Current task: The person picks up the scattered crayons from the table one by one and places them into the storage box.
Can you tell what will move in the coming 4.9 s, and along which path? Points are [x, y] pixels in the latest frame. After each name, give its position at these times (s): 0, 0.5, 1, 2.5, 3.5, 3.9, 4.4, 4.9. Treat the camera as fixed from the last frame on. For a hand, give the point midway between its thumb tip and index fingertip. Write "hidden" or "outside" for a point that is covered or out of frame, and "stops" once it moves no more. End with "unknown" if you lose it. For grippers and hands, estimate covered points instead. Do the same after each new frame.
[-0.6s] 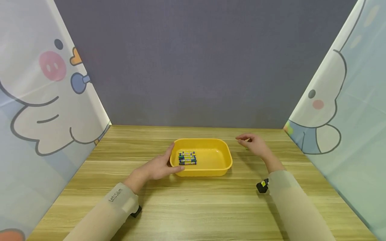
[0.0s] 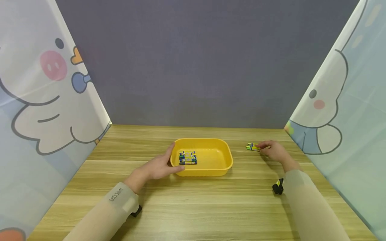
green crayon: [254, 149] [254, 149] [255, 152] [206, 141] [203, 148] [206, 151] [203, 153] [203, 153]
right hand: [262, 151] [261, 154] [261, 156] [208, 143] [205, 150] [206, 153] stops

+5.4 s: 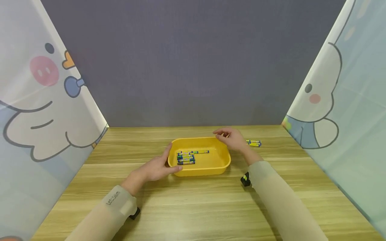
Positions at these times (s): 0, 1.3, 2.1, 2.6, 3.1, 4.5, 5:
yellow crayon: [253, 145] [253, 146] [230, 140] [209, 142] [201, 146] [201, 154] [201, 154]
right hand: [216, 137] [258, 149] [234, 143] [212, 144] [202, 148] [203, 156] [204, 147]

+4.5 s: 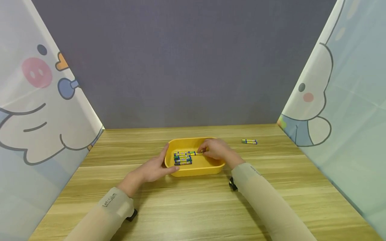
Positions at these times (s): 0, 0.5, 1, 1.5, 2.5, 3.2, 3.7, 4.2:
gray-blue crayon: [249, 143] [249, 143] [249, 142] [249, 142] [241, 144] [212, 142] [199, 145] [202, 150]
right hand: [200, 156] [200, 147] [239, 138] [255, 145] [245, 146] [215, 144] [201, 148] [199, 154]

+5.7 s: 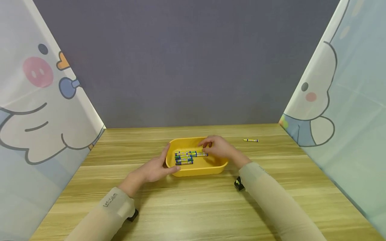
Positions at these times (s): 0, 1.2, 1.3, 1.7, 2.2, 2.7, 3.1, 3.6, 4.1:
pale yellow crayon: [251, 140] [250, 141] [249, 142] [231, 137] [208, 142] [201, 149] [202, 153] [200, 157] [199, 157]
right hand: [200, 149] [254, 142] [252, 142] [232, 138] [209, 145] [198, 152] [200, 156] stops

